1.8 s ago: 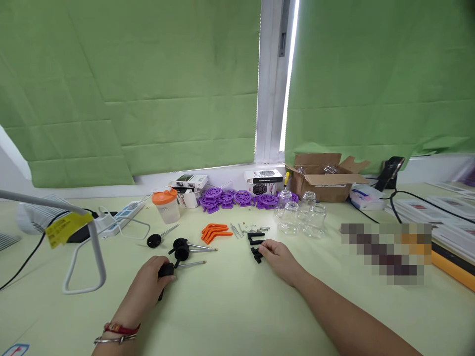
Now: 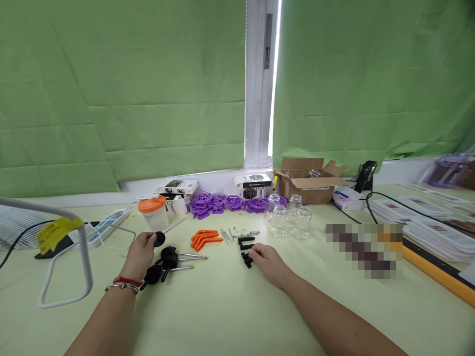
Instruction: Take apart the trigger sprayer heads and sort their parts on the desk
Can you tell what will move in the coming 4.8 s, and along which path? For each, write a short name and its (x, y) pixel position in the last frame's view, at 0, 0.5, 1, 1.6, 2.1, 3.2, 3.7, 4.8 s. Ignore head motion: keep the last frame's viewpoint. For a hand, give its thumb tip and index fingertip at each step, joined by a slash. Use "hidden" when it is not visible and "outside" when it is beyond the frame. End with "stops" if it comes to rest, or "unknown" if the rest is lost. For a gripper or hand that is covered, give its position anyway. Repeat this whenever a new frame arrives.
black sprayer head with metal tube: (159, 238) (209, 241) (204, 248) (203, 248) (207, 256) (217, 268) stops
left hand: (157, 235)/(158, 236) (207, 239)/(208, 235) (203, 240)/(206, 239) (205, 240)/(206, 241) (219, 257)/(216, 251) (226, 276)/(225, 269) (226, 276)/(225, 269) (228, 278)/(226, 272)
right hand: (251, 251)/(255, 260) (251, 249)/(255, 258) (242, 231)/(240, 232) (236, 227)/(233, 229) (245, 249)/(244, 249) (252, 259)/(252, 260) (252, 259)/(252, 263) (251, 255)/(258, 269)

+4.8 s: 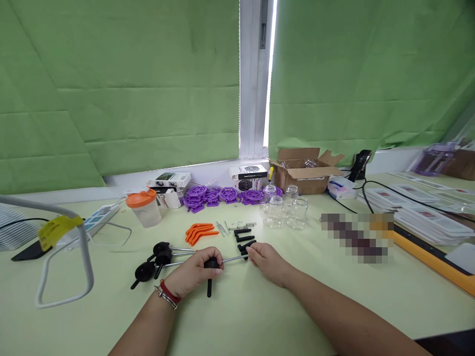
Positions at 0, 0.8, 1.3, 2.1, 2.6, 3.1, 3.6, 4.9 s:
right hand: (247, 247)/(255, 261) (247, 254)/(248, 255) (247, 251)/(249, 259) (247, 248)/(250, 254) (246, 246)/(255, 260) (247, 252)/(249, 251) (247, 247)/(252, 258) (247, 249)/(251, 259)

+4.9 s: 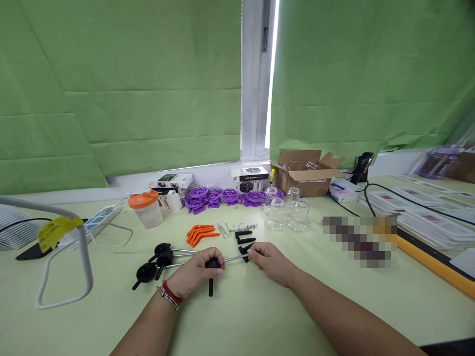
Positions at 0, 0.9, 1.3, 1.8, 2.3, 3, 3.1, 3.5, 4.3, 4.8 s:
black sprayer head with metal tube: (213, 265) (213, 266) (213, 266) (213, 267) (213, 266) (212, 267) (212, 267) (207, 267) (160, 276) hidden
left hand: (224, 273)/(223, 267) (224, 273)/(223, 267) (224, 274)/(223, 268) (223, 275)/(225, 269) (221, 275)/(225, 269) (221, 277)/(225, 266) (221, 278)/(225, 265) (217, 275)/(221, 266) (155, 284)/(164, 280) (181, 273)/(191, 249)
right hand: (248, 251)/(252, 261) (248, 253)/(252, 260) (249, 255)/(254, 262) (250, 256)/(255, 264) (249, 255)/(256, 264) (249, 258)/(256, 266) stops

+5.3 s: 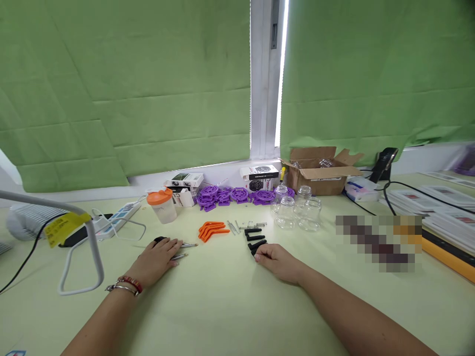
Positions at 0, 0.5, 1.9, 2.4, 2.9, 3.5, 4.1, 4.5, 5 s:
black L-shaped plastic handle: hidden hidden (257, 250) (258, 251) (249, 252) (236, 249) (234, 246) stops
left hand: (176, 259)/(184, 243) (172, 254)/(178, 239) (246, 263)/(241, 262) (243, 264)/(243, 259) (248, 263)/(254, 249) (240, 244)/(238, 248) stops
right hand: (257, 256)/(263, 264) (257, 256)/(265, 264) (265, 244)/(273, 252) (265, 251)/(258, 250) (260, 255)/(254, 254) (266, 238)/(262, 238) (249, 219)/(247, 220) stops

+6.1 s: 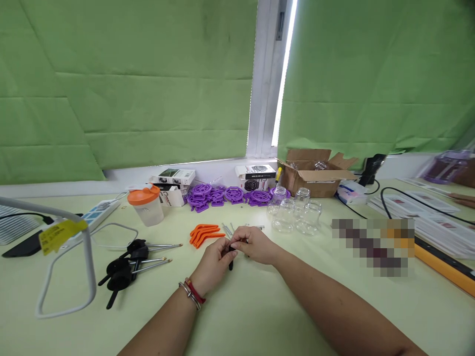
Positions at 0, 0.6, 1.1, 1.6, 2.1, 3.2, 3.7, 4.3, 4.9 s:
black L-shaped plastic handle: (232, 258) (232, 255) (231, 255) (232, 255) (232, 257) (193, 266) (181, 271) (178, 267) (176, 264)
black L-shaped plastic handle: (254, 252) (254, 252) (254, 252) (254, 252) (254, 252) (254, 252) (254, 252) (254, 253) (234, 250)
left hand: (237, 252)/(236, 252) (238, 251)/(234, 253) (237, 251)/(234, 252) (236, 252)/(234, 252) (236, 252)/(233, 254) (197, 250)/(197, 252) (185, 255)/(184, 255) (182, 249)/(181, 248) (237, 249)/(237, 249)
right hand: (234, 245)/(230, 248) (240, 229)/(239, 230) (237, 231)/(238, 232) (233, 222)/(231, 220) (232, 237)/(231, 234) (256, 218)/(253, 218) (259, 225)/(252, 226) (258, 258)/(256, 252) (232, 260)/(234, 258)

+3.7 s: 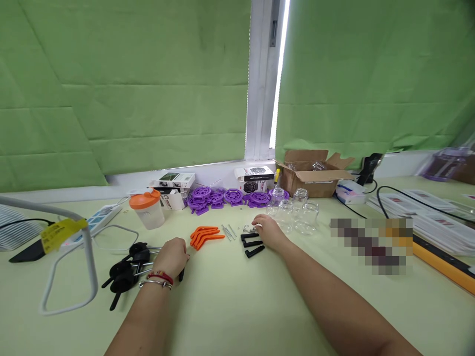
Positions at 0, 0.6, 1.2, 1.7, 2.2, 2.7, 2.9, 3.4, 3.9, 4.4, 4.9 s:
black L-shaped plastic handle: (255, 251) (252, 254) (232, 251) (226, 258) (225, 259) (226, 259) (227, 259) (228, 264) (228, 261) stops
left hand: (186, 257)/(185, 257) (183, 251)/(182, 250) (236, 250)/(236, 250) (228, 245)/(228, 241) (229, 246)/(228, 243) (232, 248)/(227, 243) (234, 250)/(228, 246) (237, 252)/(234, 250) stops
right hand: (258, 226)/(251, 227) (257, 259)/(255, 253) (232, 261)/(233, 259) (247, 225)/(244, 226) (245, 228)/(243, 228) (245, 222)/(244, 225) (239, 228)/(240, 230) (231, 248)/(230, 249) (249, 227)/(245, 227) (250, 230)/(245, 230) (258, 227)/(252, 226)

